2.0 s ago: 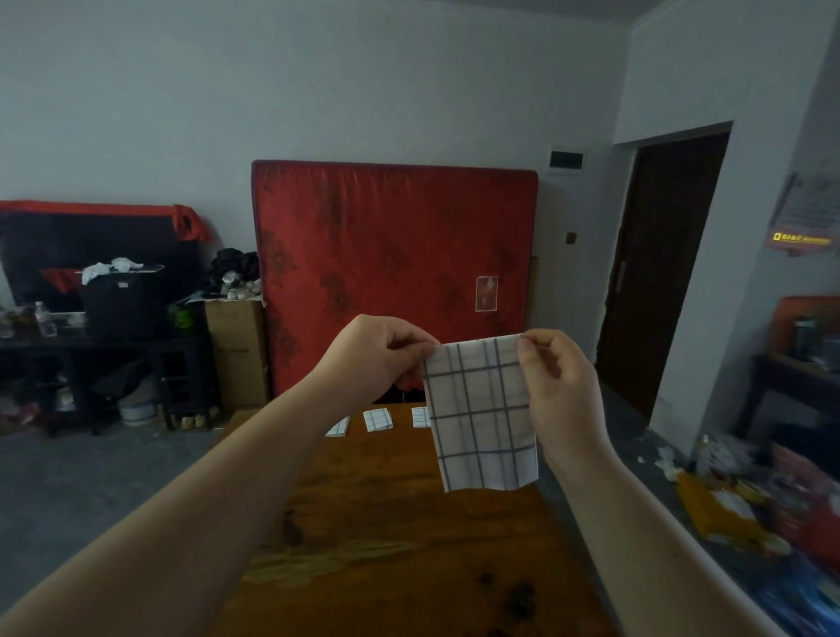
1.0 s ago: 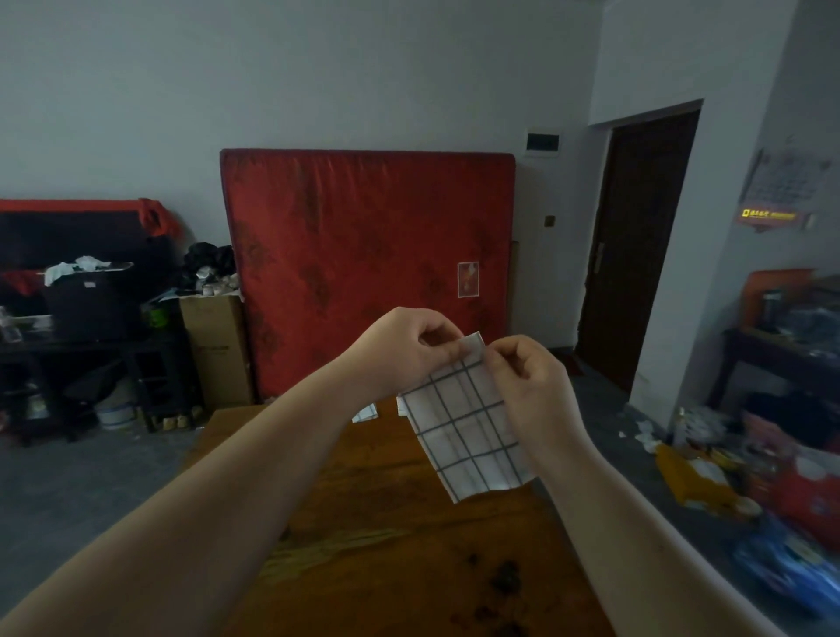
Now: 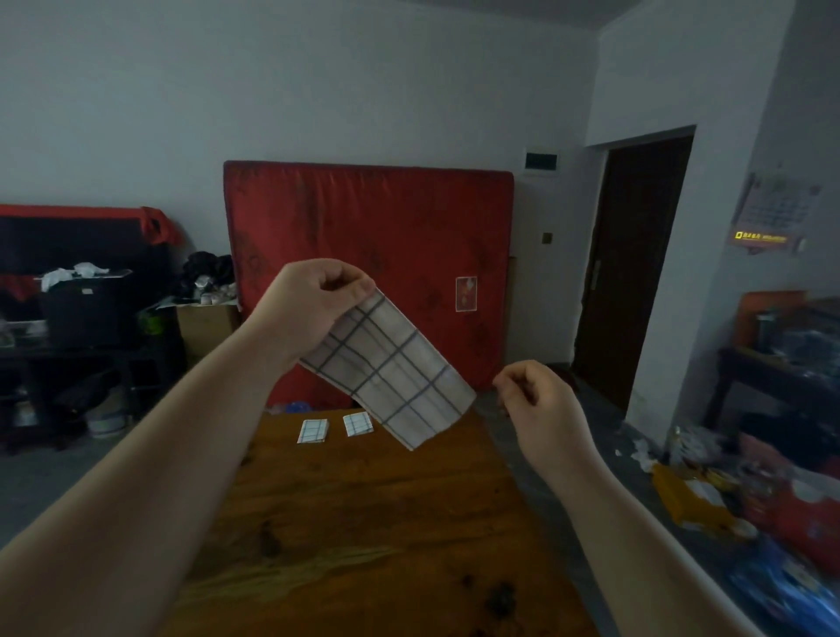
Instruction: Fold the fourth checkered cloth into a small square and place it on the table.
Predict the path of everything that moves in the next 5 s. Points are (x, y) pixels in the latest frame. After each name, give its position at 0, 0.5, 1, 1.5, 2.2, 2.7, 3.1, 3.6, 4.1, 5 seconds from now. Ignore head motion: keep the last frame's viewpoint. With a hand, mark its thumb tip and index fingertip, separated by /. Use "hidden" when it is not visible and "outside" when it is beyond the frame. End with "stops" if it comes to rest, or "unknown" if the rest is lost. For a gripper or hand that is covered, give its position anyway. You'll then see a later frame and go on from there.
white checkered cloth: (390, 372) (438, 453) (389, 366) (401, 416) (419, 439) (406, 446) (403, 461) (422, 421) (430, 429) (438, 429)
left hand: (371, 278)/(375, 286) (451, 352)/(451, 358) (365, 276)/(371, 283) (401, 313)/(403, 319) (362, 351)/(371, 368) (410, 389)/(418, 386) (411, 380)/(422, 373) (394, 356)/(403, 353) (425, 364)/(429, 364) (424, 371)/(429, 378)
right hand: (499, 378)/(490, 380) (449, 365)/(439, 389) (488, 395)/(479, 416) (445, 381)/(434, 375) (451, 377)/(434, 379) (428, 395)/(425, 371) (422, 395)/(427, 374) (455, 364)/(452, 358) (459, 370)/(454, 365) (474, 372)/(472, 364)

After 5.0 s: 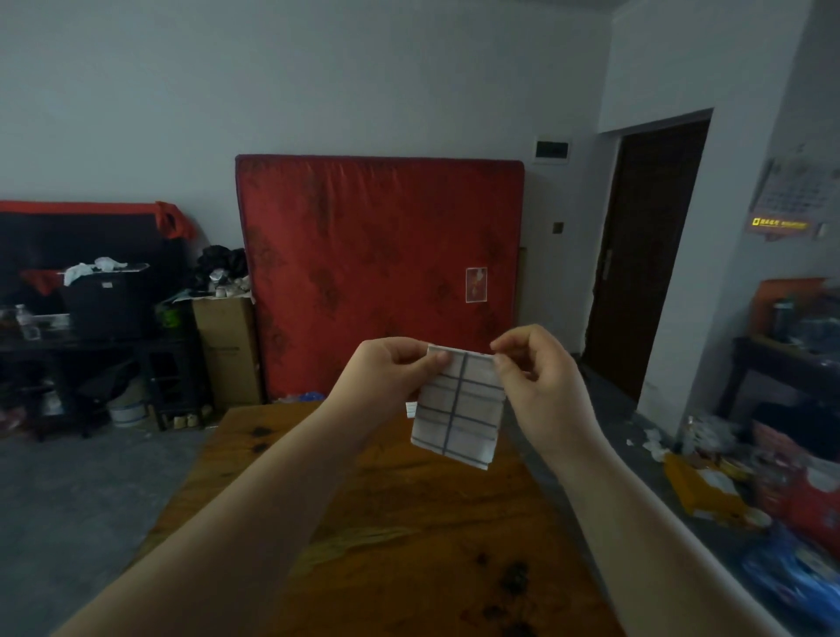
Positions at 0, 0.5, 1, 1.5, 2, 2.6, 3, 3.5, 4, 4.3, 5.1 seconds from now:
white checkered cloth: (459, 407) (452, 419) (465, 436) (468, 440) (480, 483) (457, 510) (522, 611) outside outside outside (711, 363)
left hand: (445, 352)/(449, 359) (442, 372)/(448, 380) (447, 398)/(449, 406) (410, 374)/(426, 386) (449, 441)/(455, 454) (417, 487)/(424, 484) (480, 607)/(492, 621) outside outside outside (695, 365)/(699, 368)
right hand: (493, 353)/(491, 346) (476, 359)/(472, 368) (474, 356)/(467, 376) (491, 365)/(479, 382) (499, 402)/(487, 416) (453, 528)/(472, 491) (556, 627)/(554, 598) outside outside outside (725, 364)/(722, 364)

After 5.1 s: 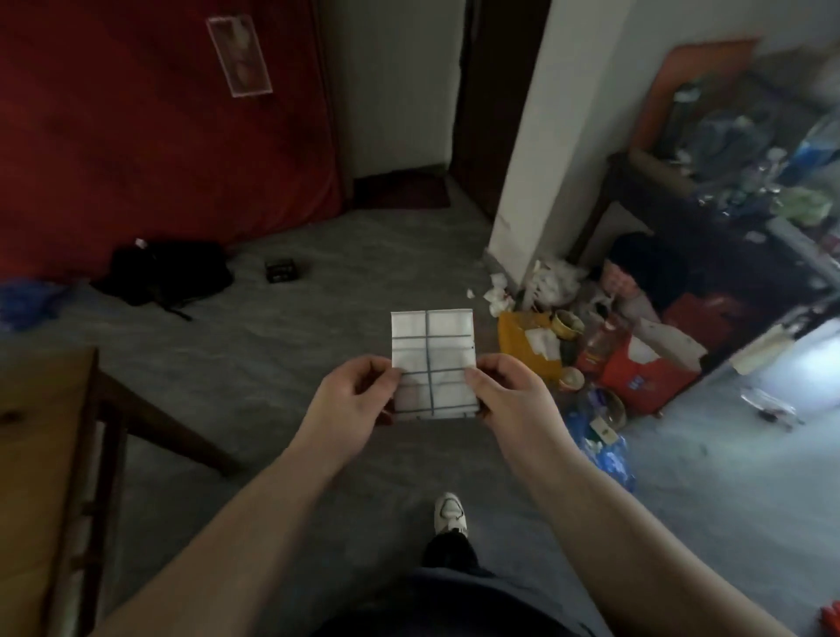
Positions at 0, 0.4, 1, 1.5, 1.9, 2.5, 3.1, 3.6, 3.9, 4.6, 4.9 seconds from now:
white checkered cloth: (433, 364) (346, 225) (145, 154) outside outside outside outside outside outside outside outside
left hand: (395, 369)/(401, 380) (318, 233)/(324, 238) (123, 165)/(130, 170) outside outside outside outside outside outside outside outside
right hand: (463, 368)/(455, 368) (371, 222)/(366, 224) (165, 150)/(162, 152) (24, 146)/(19, 146) outside outside outside outside outside outside outside

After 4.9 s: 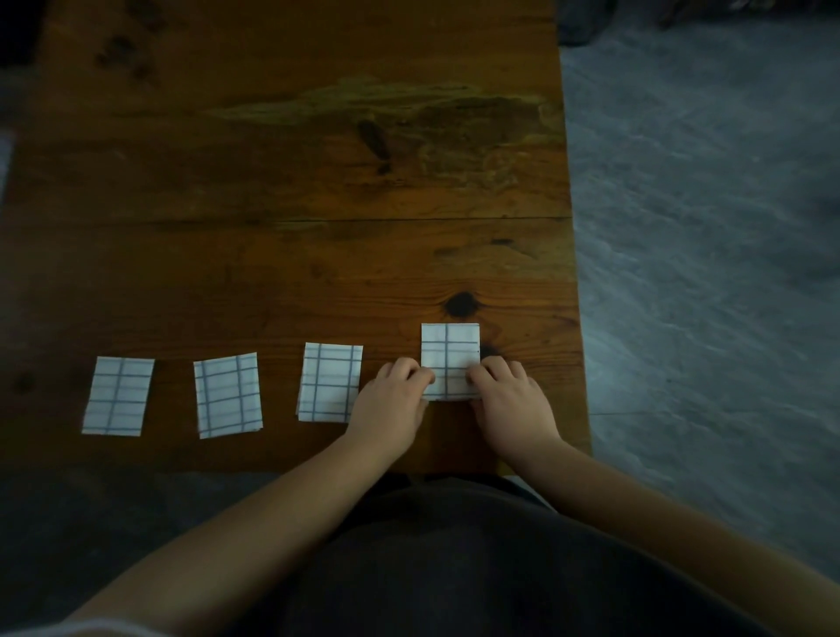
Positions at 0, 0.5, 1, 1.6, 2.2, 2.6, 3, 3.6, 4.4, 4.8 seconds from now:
white checkered cloth: (329, 382) (329, 382) (330, 380) (337, 362) stops
white checkered cloth: (228, 394) (228, 394) (228, 394) (228, 394) (228, 394) (228, 394) (233, 391) (231, 369) (223, 358) (219, 359)
left hand: (428, 396)/(435, 368) (359, 396)/(366, 364) (301, 417)/(310, 378) (309, 396)/(319, 365) (307, 393)/(317, 367) (293, 395)/(301, 362) (213, 424)/(215, 393) (197, 405)/(205, 371) (190, 390)/(201, 361) (189, 394)/(199, 362)
right hand: (473, 395)/(465, 366) (394, 404)/(392, 369) (331, 420)/(330, 386) (346, 395)/(344, 366) (345, 397)/(342, 368) (324, 398)/(325, 363) (247, 420)/(246, 385) (238, 406)/(233, 365) (229, 396)/(225, 358) (223, 395)/(222, 361)

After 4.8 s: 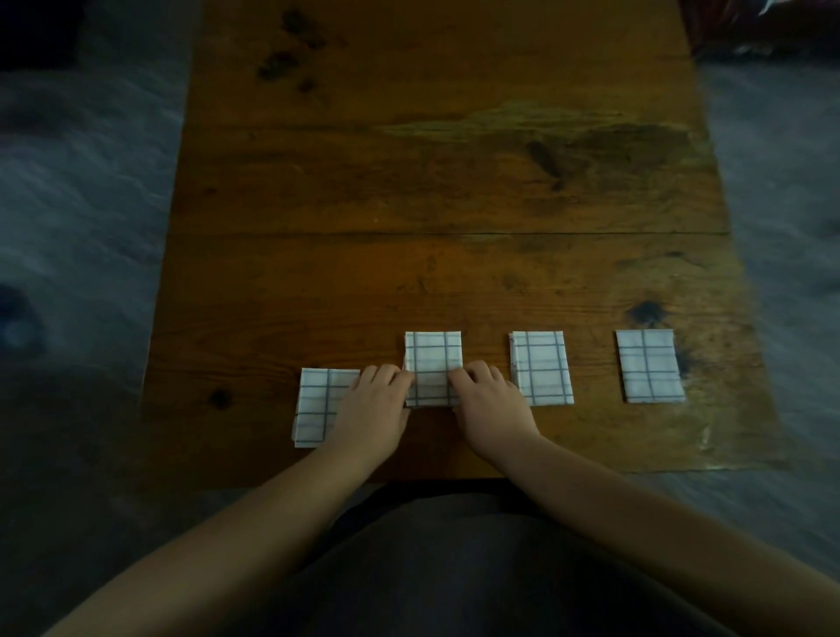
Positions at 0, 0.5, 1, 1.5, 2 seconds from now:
white checkered cloth: (323, 405) (323, 405) (323, 407) (311, 379) (310, 369)
left hand: (412, 403)/(416, 371) (350, 419)/(345, 388) (293, 445)/(299, 401) (282, 411)/(290, 382) (283, 404)/(294, 375)
right hand: (454, 402)/(446, 369) (396, 414)/(385, 377) (326, 455)/(326, 410) (321, 418)/(317, 381) (325, 404)/(321, 371)

